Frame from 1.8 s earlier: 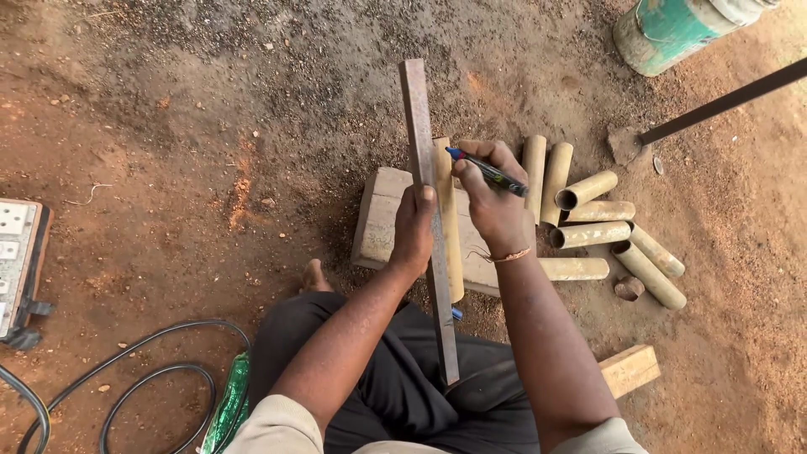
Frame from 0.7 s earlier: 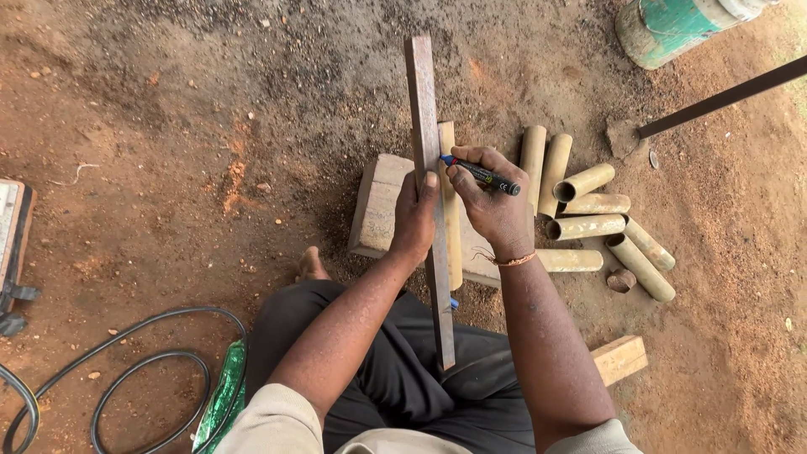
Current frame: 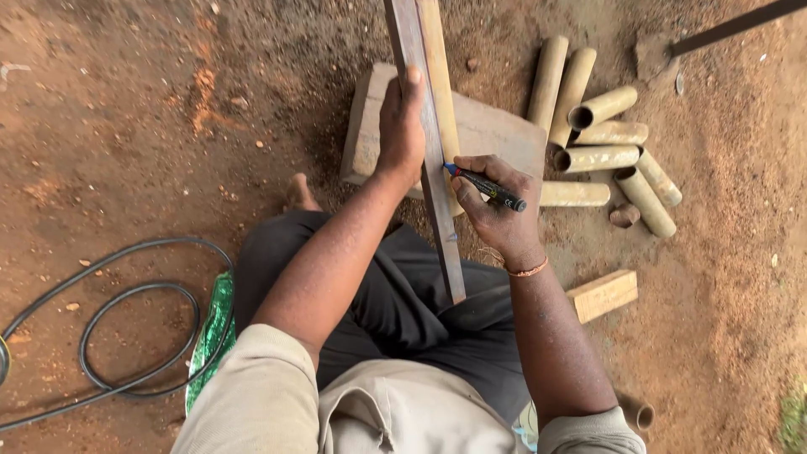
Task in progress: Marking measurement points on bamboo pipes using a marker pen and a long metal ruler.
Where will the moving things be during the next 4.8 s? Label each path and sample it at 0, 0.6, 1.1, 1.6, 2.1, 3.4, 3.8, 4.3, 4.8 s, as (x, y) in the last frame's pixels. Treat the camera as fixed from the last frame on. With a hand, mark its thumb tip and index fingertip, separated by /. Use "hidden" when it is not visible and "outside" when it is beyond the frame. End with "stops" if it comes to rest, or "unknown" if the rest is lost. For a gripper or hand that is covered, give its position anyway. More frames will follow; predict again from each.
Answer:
tan pipe with marked lines: (441, 101) (437, 106) (448, 104) (453, 109) (452, 112) (456, 117) (441, 117) (437, 116) (450, 111)
black marker pen with blue tip: (485, 187) (493, 247) (489, 196) (495, 205) (502, 199) (492, 131) (485, 216) (533, 238) (492, 208)
left hand: (412, 74)/(425, 78) (400, 74)/(420, 73) (398, 63)/(437, 68) (410, 65)/(430, 67) (415, 69)/(430, 68) (424, 85)/(440, 79) (401, 82)/(416, 64) (385, 76)/(413, 58) (397, 65)/(449, 78)
right hand: (457, 180)/(460, 162) (471, 244)/(468, 229) (463, 196)/(460, 170) (479, 195)/(451, 172) (487, 180)/(471, 164) (469, 128)/(472, 111) (468, 213)/(467, 193) (507, 237)/(509, 211) (477, 209)/(461, 180)

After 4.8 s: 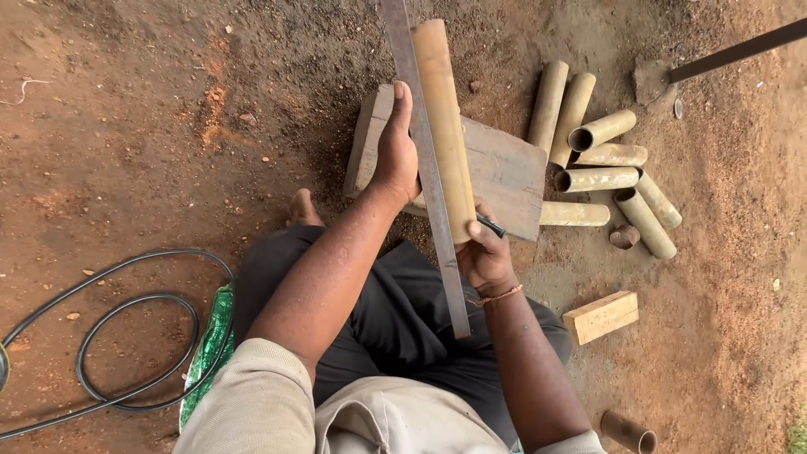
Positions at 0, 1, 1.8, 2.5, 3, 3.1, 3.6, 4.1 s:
long rusty metal angle ruler: (425, 151) (430, 151) (433, 119) (423, 144) (421, 153) (425, 157) (427, 161) (432, 154)
tan pipe with marked lines: (445, 130) (451, 136) (455, 147) (443, 135) (438, 140) (440, 138) (447, 145) (453, 149)
black marker pen with blue tip: (485, 223) (487, 225) (479, 116) (464, 239) (514, 257) (498, 234) (481, 228) (532, 188)
left hand: (396, 87)/(445, 99) (414, 97)/(433, 90) (431, 121)/(444, 95) (411, 111)/(422, 97) (399, 102)/(415, 84) (401, 103)/(426, 91) (406, 97)/(437, 100) (421, 106)/(438, 100)
right hand: (471, 224)/(456, 195) (467, 216)/(470, 192) (452, 118)/(475, 75) (451, 241)/(457, 213) (490, 259)/(493, 234) (475, 242)/(483, 212) (474, 225)/(451, 202) (504, 192)/(520, 154)

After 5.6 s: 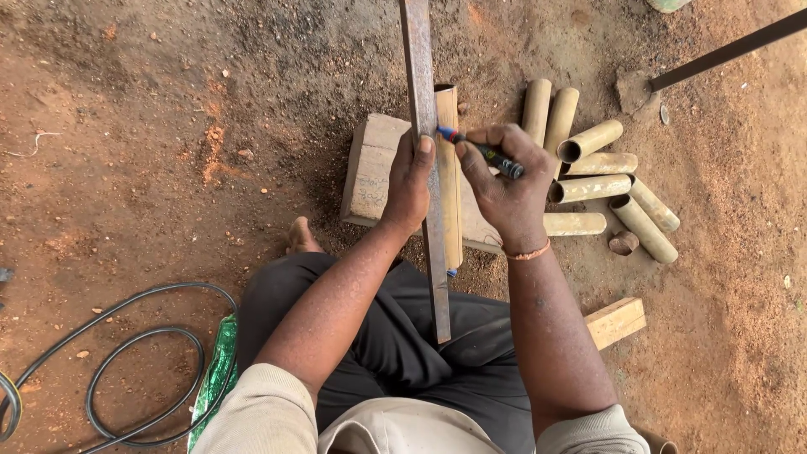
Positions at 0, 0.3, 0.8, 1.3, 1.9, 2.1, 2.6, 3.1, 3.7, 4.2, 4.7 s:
long rusty metal angle ruler: (427, 164) (421, 175) (400, 183) (367, 179) (393, 195) (413, 193) (414, 185) (419, 181) (426, 165) (424, 176) (414, 191)
tan pipe with marked lines: (449, 177) (441, 173) (416, 164) (385, 156) (414, 174) (433, 179) (434, 179) (439, 177) (451, 185) (444, 170) (430, 175)
black marker pen with blue tip: (482, 151) (473, 213) (479, 303) (701, 336) (465, 256) (474, 252) (499, 242) (526, 232) (466, 149) (457, 228) (483, 319)
left hand: (425, 143)/(438, 130) (412, 138)/(425, 129) (376, 127)/(387, 115) (345, 119)/(388, 134) (362, 128)/(406, 129) (379, 127)/(433, 142) (392, 130)/(427, 137) (400, 135)/(426, 131) (424, 151)/(441, 140) (414, 145)/(431, 141) (387, 136)/(413, 124)
right hand: (463, 142)/(472, 139) (456, 206)/(466, 201) (466, 301)/(472, 291) (709, 350)/(698, 334) (437, 263)/(446, 233) (459, 257)/(443, 235) (467, 254)/(445, 237) (500, 235)/(512, 207) (449, 149)/(461, 118) (450, 232)/(449, 204) (473, 318)/(474, 292)

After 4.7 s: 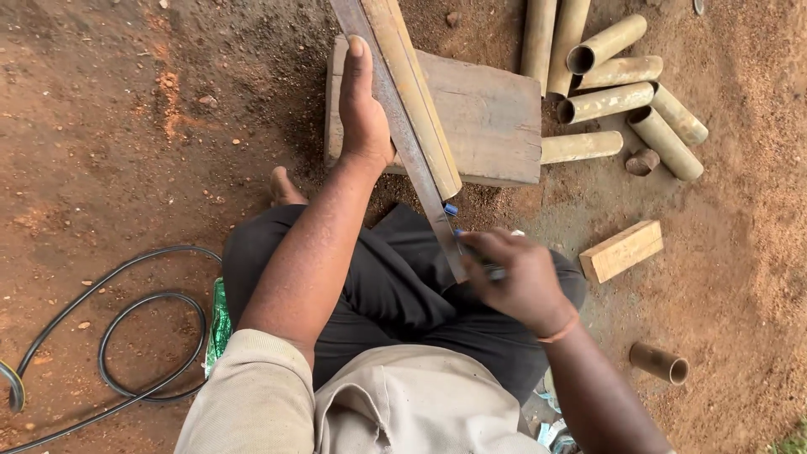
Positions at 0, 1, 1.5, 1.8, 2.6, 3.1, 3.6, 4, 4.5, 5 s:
long rusty metal angle ruler: (396, 116) (407, 118) (414, 103) (415, 96) (413, 118) (409, 130) (407, 125) (411, 122) (417, 124) (416, 111)
tan pipe with marked lines: (414, 95) (427, 102) (440, 110) (446, 114) (432, 103) (427, 109) (425, 99) (432, 102) (438, 106) (442, 112)
black marker pen with blue tip: (479, 255) (479, 193) (511, 93) (477, 42) (464, 148) (499, 245) (485, 196) (481, 199) (483, 200) (505, 95)
left hand: (355, 49)/(389, 32) (375, 49)/(396, 38) (395, 62)/(421, 52) (404, 65)/(428, 55) (385, 57)/(408, 40) (373, 58)/(392, 33) (367, 49)/(415, 52) (381, 50)/(410, 45) (390, 54)/(411, 43) (402, 61)/(422, 49)
right hand: (469, 254)/(469, 227) (462, 189)/(442, 167) (513, 97)/(502, 50) (462, 45)/(461, 1) (439, 146)/(442, 123) (478, 244)/(475, 222) (460, 195)/(453, 170) (465, 194)/(449, 173) (466, 197)/(450, 175) (496, 110)/(500, 55)

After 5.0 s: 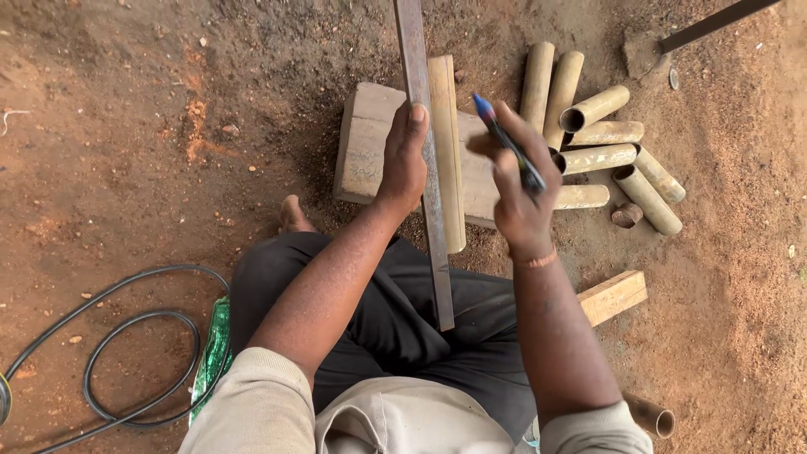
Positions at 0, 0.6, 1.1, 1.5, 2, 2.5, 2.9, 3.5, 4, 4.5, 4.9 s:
long rusty metal angle ruler: (425, 151) (432, 141) (415, 164) (410, 164) (402, 160) (404, 160) (400, 148) (412, 153) (413, 142) (413, 143) (432, 134)
tan pipe with marked lines: (448, 154) (455, 161) (433, 147) (429, 146) (417, 143) (417, 146) (417, 141) (432, 144) (435, 146) (436, 149) (450, 157)
black marker pen with blue tip: (508, 143) (489, 114) (463, 228) (478, 292) (558, 224) (576, 211) (460, 217) (468, 221) (473, 224) (474, 214) (499, 122)
left hand: (417, 108)/(433, 99) (431, 118)/(435, 94) (397, 107)/(410, 91) (384, 100)/(392, 76) (367, 93)/(388, 79) (365, 91)/(382, 75) (367, 90)/(395, 88) (376, 85)/(429, 94) (393, 91)/(406, 85) (398, 98)/(412, 87) (428, 114)/(437, 91)
right hand: (501, 154)/(505, 109) (466, 113)/(467, 85) (444, 224)/(444, 203) (464, 295)/(459, 274) (548, 211)/(543, 207) (555, 201)/(549, 192) (423, 231)/(443, 192) (471, 210)/(447, 193) (457, 217)/(450, 196) (457, 209)/(466, 183) (477, 124)/(490, 86)

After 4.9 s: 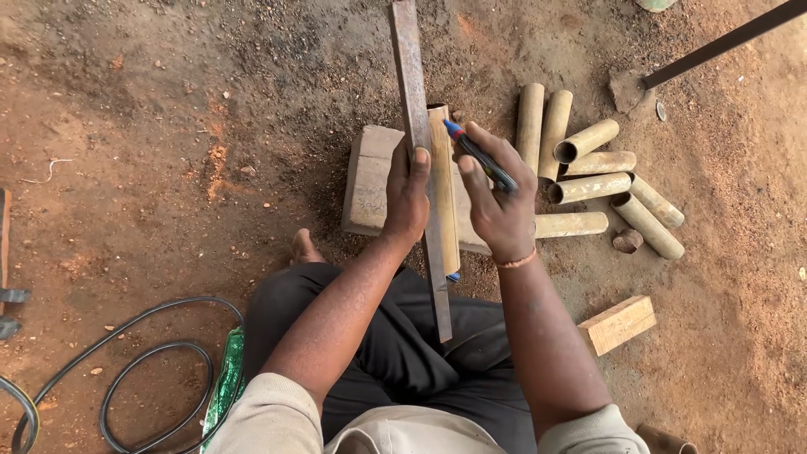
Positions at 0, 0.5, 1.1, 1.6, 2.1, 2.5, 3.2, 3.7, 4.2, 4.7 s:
long rusty metal angle ruler: (424, 170) (427, 164) (410, 181) (404, 191) (395, 194) (389, 191) (401, 218) (397, 241) stops
tan pipe with marked lines: (444, 189) (448, 192) (426, 167) (419, 176) (425, 191) (482, 239) (468, 240) (389, 189) (389, 176) (386, 178)
black marker pen with blue tip: (480, 156) (468, 152) (456, 254) (505, 274) hidden hidden (497, 295) (534, 236) (448, 245) (465, 217)
left hand: (420, 153)/(428, 133) (427, 156)/(427, 132) (394, 143)/(400, 125) (370, 138)/(391, 125) (368, 135)/(389, 137) (398, 154)/(388, 147) (413, 190)/(387, 180) (370, 147)/(403, 173) (372, 161)/(400, 170) (369, 166)/(398, 171)
right hand: (461, 160)/(470, 127) (445, 156)/(454, 119) (442, 257)/(439, 231) (489, 273)/(485, 253) (478, 247)/(453, 232) (513, 295)/(491, 277) (486, 288)/(475, 271) (520, 247)/(523, 213) (427, 228)/(441, 222) (453, 215)/(449, 192)

